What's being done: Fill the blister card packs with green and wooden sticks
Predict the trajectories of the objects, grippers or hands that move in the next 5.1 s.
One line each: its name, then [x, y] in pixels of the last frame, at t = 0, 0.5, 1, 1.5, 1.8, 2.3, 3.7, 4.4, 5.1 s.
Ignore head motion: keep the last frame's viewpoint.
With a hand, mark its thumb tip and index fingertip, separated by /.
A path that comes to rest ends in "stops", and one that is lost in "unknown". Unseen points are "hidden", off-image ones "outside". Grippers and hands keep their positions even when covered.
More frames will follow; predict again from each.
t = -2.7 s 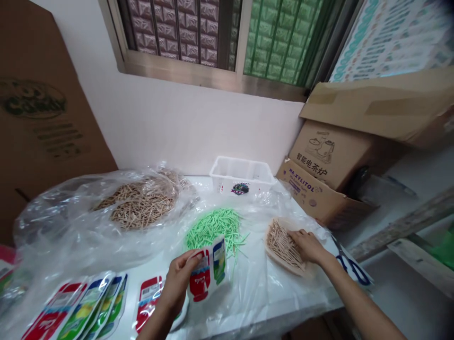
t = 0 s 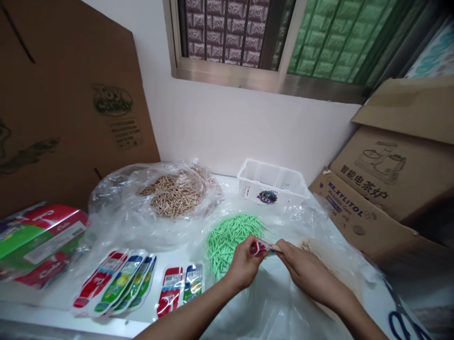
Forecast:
red and green twin pack: [262, 248] [261, 255] [256, 292] [256, 296] [255, 298] [258, 303] [249, 266] [221, 272] [218, 269]
small bunch of wooden sticks: [275, 249] [266, 253] [252, 248] [250, 250] [251, 252] [253, 253] hidden hidden hidden
left hand: [267, 251]/[266, 249] [262, 260]/[264, 258] [256, 255]/[256, 263] [254, 259]/[255, 267] [254, 260]/[255, 269] [257, 264]/[258, 271] [244, 274]/[247, 267] [217, 278]/[217, 237] [204, 267]/[209, 248]
right hand: [282, 256]/[281, 262] [281, 258]/[269, 255] [258, 250]/[255, 256] [256, 253]/[258, 258] [255, 253]/[252, 256] [258, 254]/[257, 252] [262, 268]/[256, 250] [241, 266]/[231, 253] [237, 261]/[231, 250]

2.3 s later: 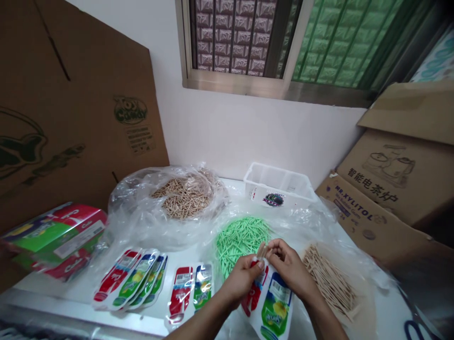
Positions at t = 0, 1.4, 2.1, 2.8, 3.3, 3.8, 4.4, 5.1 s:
red and green twin pack: [268, 299] [258, 264] [233, 267] [230, 265] [223, 272] [146, 280] [127, 279] [127, 279]
red and green twin pack: [192, 292] [192, 292] [192, 292] [192, 292] [192, 292] [192, 292] [191, 306] [184, 299]
left hand: [267, 261]/[267, 269] [255, 270]/[257, 264] [230, 272]/[229, 235] [217, 262]/[221, 245] [205, 259]/[210, 246] [142, 263]/[141, 248] [177, 287]/[169, 279] [170, 287]/[169, 292]
right hand: [267, 252]/[266, 251] [272, 266]/[264, 248] [251, 263]/[241, 251] [247, 258]/[241, 248] [236, 260]/[230, 251] [164, 267]/[168, 277] [198, 282]/[198, 289] [199, 288]/[204, 267]

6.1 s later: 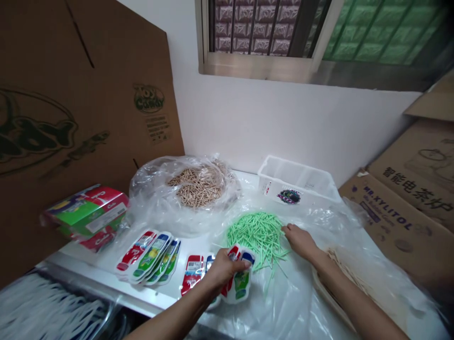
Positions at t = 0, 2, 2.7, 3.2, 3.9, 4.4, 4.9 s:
red and green twin pack: [238, 274] [252, 228] [255, 233] [249, 232] [260, 252] [260, 258] [259, 258]
small bunch of green sticks: hidden [273, 239] [288, 256] [277, 251] [276, 252] [273, 254] [273, 255]
left hand: [250, 264]/[247, 264] [257, 226]/[257, 232] [260, 230]/[259, 236] [255, 231]/[253, 239] [266, 254]/[260, 259] [258, 259]/[263, 256] [260, 258]/[262, 256]
right hand: [285, 235]/[280, 235] [267, 236]/[262, 233] [284, 251]/[284, 253] [278, 250]/[278, 253] [281, 256]/[280, 257] [281, 261]/[281, 261] [292, 262]/[282, 261]

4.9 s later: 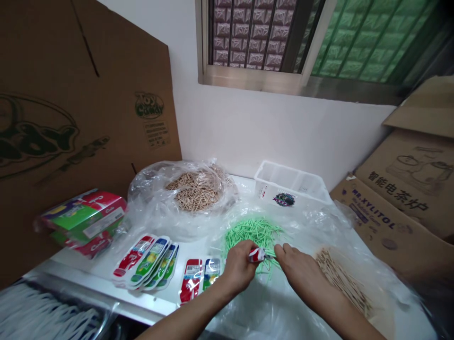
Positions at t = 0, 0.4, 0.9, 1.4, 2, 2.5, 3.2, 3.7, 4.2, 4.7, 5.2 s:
red and green twin pack: [258, 256] [257, 257] [257, 259] [258, 260] [262, 269] [261, 279] [264, 279] [265, 282] [263, 273] stops
small bunch of green sticks: [270, 254] [268, 254] [270, 256] [272, 260] [271, 250] [268, 247] [269, 247] [271, 249] [264, 242] stops
left hand: [259, 258]/[260, 256] [254, 260]/[259, 255] [254, 262]/[260, 257] [257, 261]/[261, 258] [268, 261]/[263, 270] [269, 254]/[266, 263] [272, 255]/[273, 262] [270, 255]/[275, 263] [268, 252]/[266, 262] [267, 251]/[266, 260] [270, 253]/[268, 264]
right hand: [289, 260]/[279, 260] [289, 262]/[277, 262] [276, 265]/[276, 269] [276, 267]/[278, 273] [273, 258]/[270, 254] [273, 249]/[279, 263] [275, 247]/[274, 248] [275, 250]/[273, 253] [276, 252]/[272, 252] [277, 252]/[272, 251] [278, 250]/[276, 257]

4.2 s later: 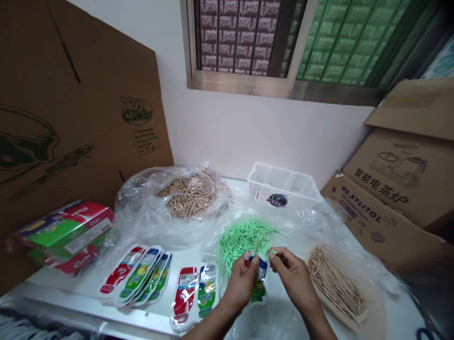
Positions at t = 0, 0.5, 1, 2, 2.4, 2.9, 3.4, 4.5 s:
red and green twin pack: [258, 278] [257, 276] [259, 278] [265, 295] [262, 285] [240, 268] [245, 266] [274, 271]
small bunch of green sticks: [258, 246] [257, 246] [259, 246] [264, 255] hidden hidden hidden hidden
left hand: [262, 255]/[261, 266] [261, 255]/[261, 264] [263, 256]/[262, 268] [268, 265]/[273, 274] [271, 268]/[269, 273] [248, 261]/[246, 258] [256, 264]/[252, 265] [279, 270]/[267, 287]
right hand: [270, 254]/[267, 254] [271, 254]/[266, 254] [272, 252]/[271, 260] [270, 252]/[267, 250] [274, 257]/[265, 249] [270, 268]/[269, 264] [274, 249]/[272, 235] [341, 272]/[338, 274]

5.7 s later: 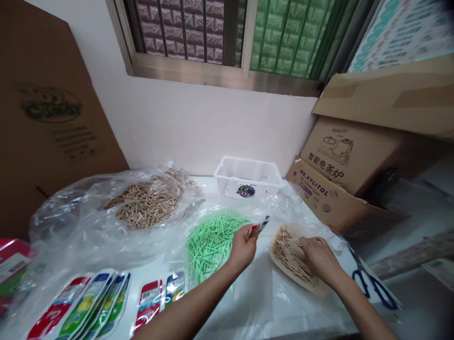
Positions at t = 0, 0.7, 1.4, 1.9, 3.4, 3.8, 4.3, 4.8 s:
red and green twin pack: [259, 228] [278, 217] [250, 247] [242, 258] [231, 300] [231, 304] stops
small bunch of wooden sticks: [298, 245] [291, 240] [261, 242] [248, 253] [223, 251] [225, 252] [225, 252] [225, 258]
left hand: [260, 227]/[265, 233] [278, 216]/[283, 221] [251, 244]/[249, 252] [235, 268]/[245, 254] [227, 262]/[232, 269] [229, 263]/[235, 268] [228, 265]/[236, 270] [228, 266]/[236, 273]
right hand: [310, 249]/[302, 249] [294, 232]/[291, 236] [266, 251]/[259, 240] [255, 267]/[246, 258] [228, 251]/[229, 258] [229, 251]/[226, 250] [228, 254]/[226, 253] [228, 253]/[227, 254]

